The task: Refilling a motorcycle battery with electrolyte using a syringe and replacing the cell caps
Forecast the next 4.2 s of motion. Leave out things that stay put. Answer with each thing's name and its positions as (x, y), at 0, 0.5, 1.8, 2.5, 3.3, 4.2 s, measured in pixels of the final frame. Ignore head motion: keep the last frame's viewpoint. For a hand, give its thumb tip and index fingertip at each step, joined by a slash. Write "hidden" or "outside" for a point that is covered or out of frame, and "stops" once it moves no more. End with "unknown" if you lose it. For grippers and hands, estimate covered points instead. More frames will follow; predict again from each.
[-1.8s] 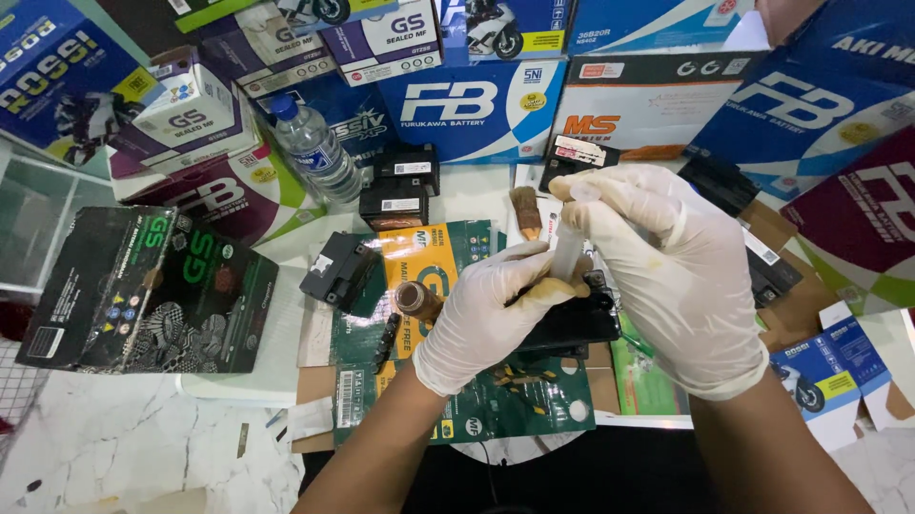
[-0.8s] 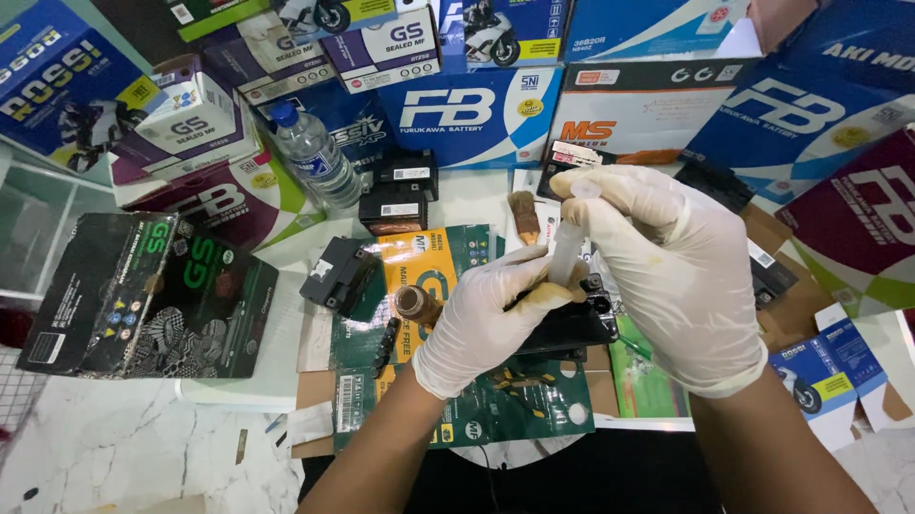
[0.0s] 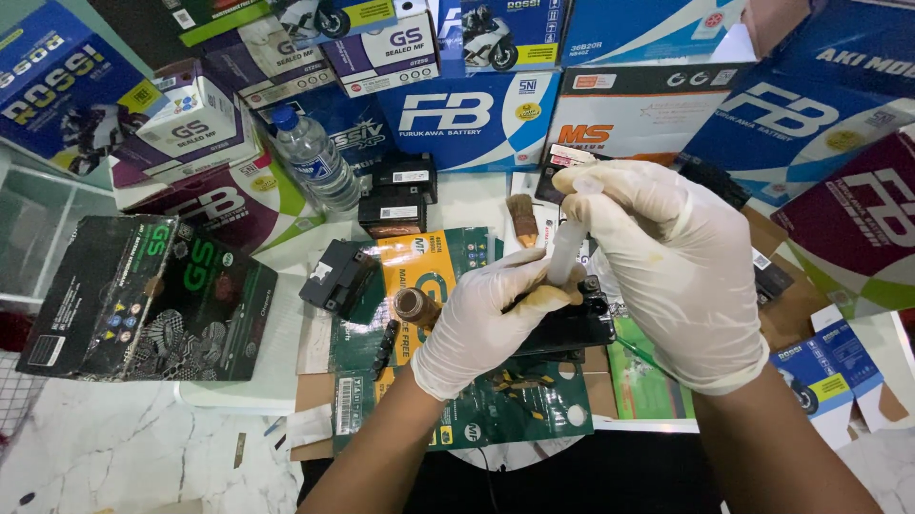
left hand: (562, 305)/(572, 281) (558, 304)/(571, 284) (571, 252)/(585, 219) (575, 252)/(587, 221) (579, 250)/(596, 224) (574, 255)/(590, 228)
right hand: (578, 211)/(569, 182) (586, 210)/(577, 187) (583, 213)/(575, 185) (587, 210)/(581, 180) (590, 204)/(588, 172) (590, 202)/(589, 164)

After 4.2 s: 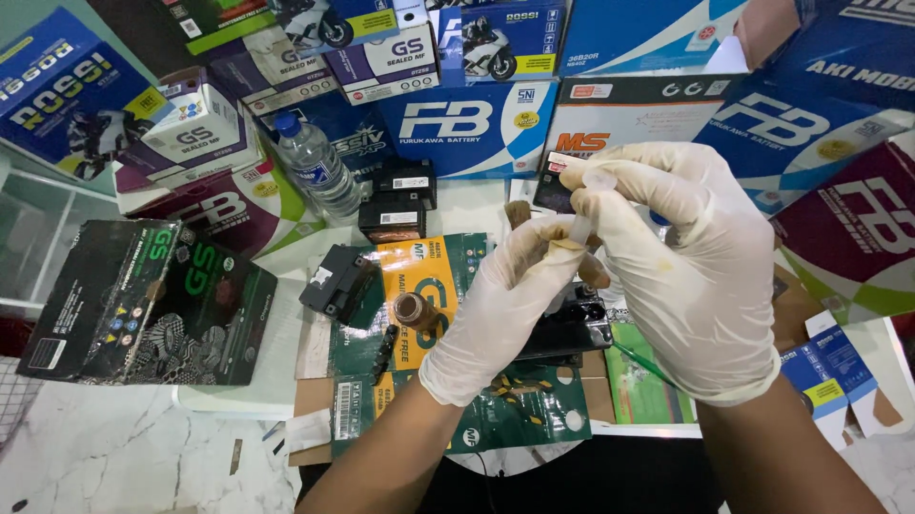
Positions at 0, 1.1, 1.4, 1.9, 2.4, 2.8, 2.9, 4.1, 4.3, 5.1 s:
clear plastic syringe: (578, 237) (583, 235) (585, 233) (588, 231) (592, 228) (592, 229) (592, 229) (417, 416) (390, 426) (407, 423)
left hand: (573, 260)/(588, 233) (577, 263)/(592, 231) (579, 263)/(593, 230) (581, 262)/(596, 233) (581, 266)/(593, 233) (582, 263)/(598, 232) (583, 262)/(600, 232) (418, 455)/(402, 394) (399, 455)/(381, 394) (281, 408)/(332, 374)
right hand: (589, 207)/(587, 171) (597, 199)/(596, 167) (594, 194)/(599, 155) (601, 182)/(604, 151) (610, 174)/(608, 146) (605, 176)/(609, 149) (607, 178)/(609, 149) (435, 444)/(432, 390) unknown

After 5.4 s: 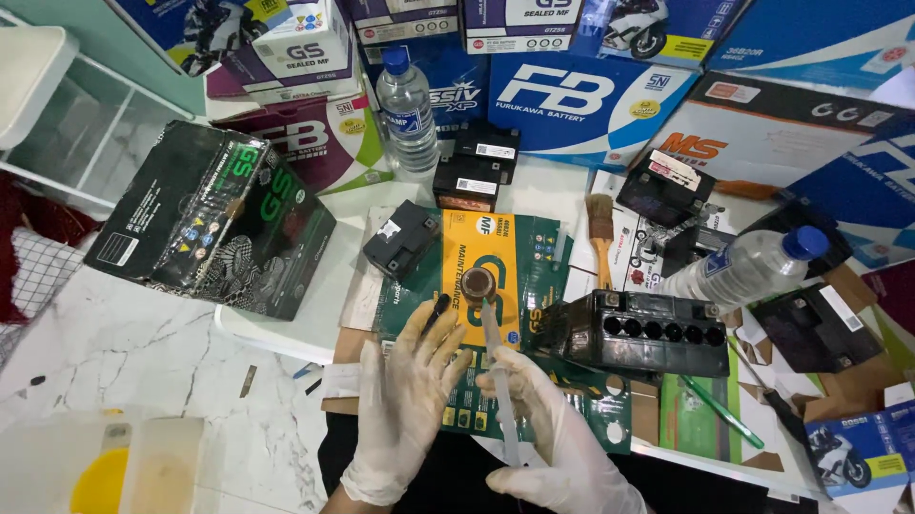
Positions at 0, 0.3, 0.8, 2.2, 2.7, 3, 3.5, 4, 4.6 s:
clear plastic syringe: (500, 383) (498, 372) (497, 365) (490, 361) (491, 360) (491, 360) (491, 357) stops
left hand: (367, 336)/(429, 305) (356, 334)/(425, 301) (441, 391)/(447, 318) (510, 435)/(483, 338) (505, 433)/(484, 340) (505, 431)/(487, 340) (509, 427)/(486, 339) (505, 422)/(486, 340) (503, 417)/(487, 342)
right hand: (504, 481)/(492, 356) (500, 457)/(491, 348) (495, 444)/(490, 345) (483, 434)/(480, 347) (486, 430)/(482, 350) (483, 427)/(482, 347) (484, 421)/(483, 348) (482, 416)/(480, 348) (482, 411)/(482, 349)

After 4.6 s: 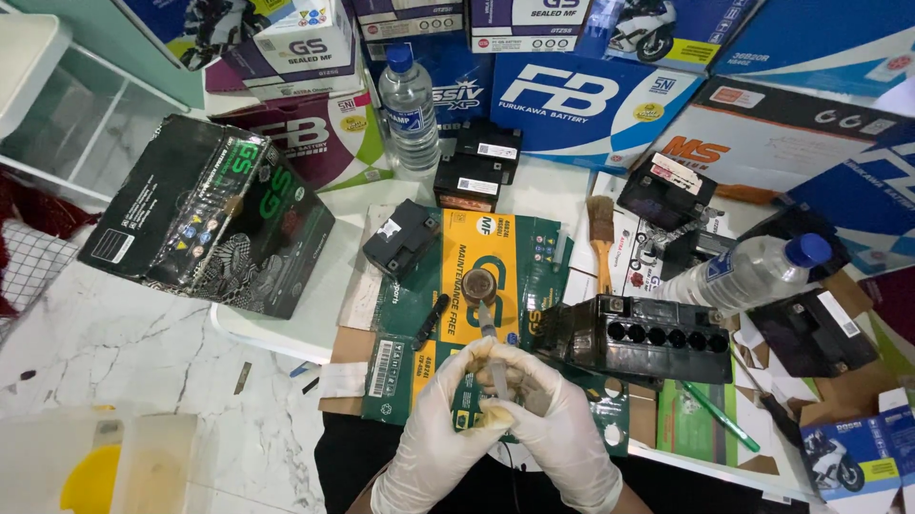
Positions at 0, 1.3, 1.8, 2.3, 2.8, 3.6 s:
left hand: (506, 421)/(490, 344) (502, 411)/(492, 346) (500, 406)/(491, 346) stops
right hand: (485, 414)/(484, 351) (488, 402)/(484, 350) (486, 400)/(480, 352) (485, 397)/(481, 352) stops

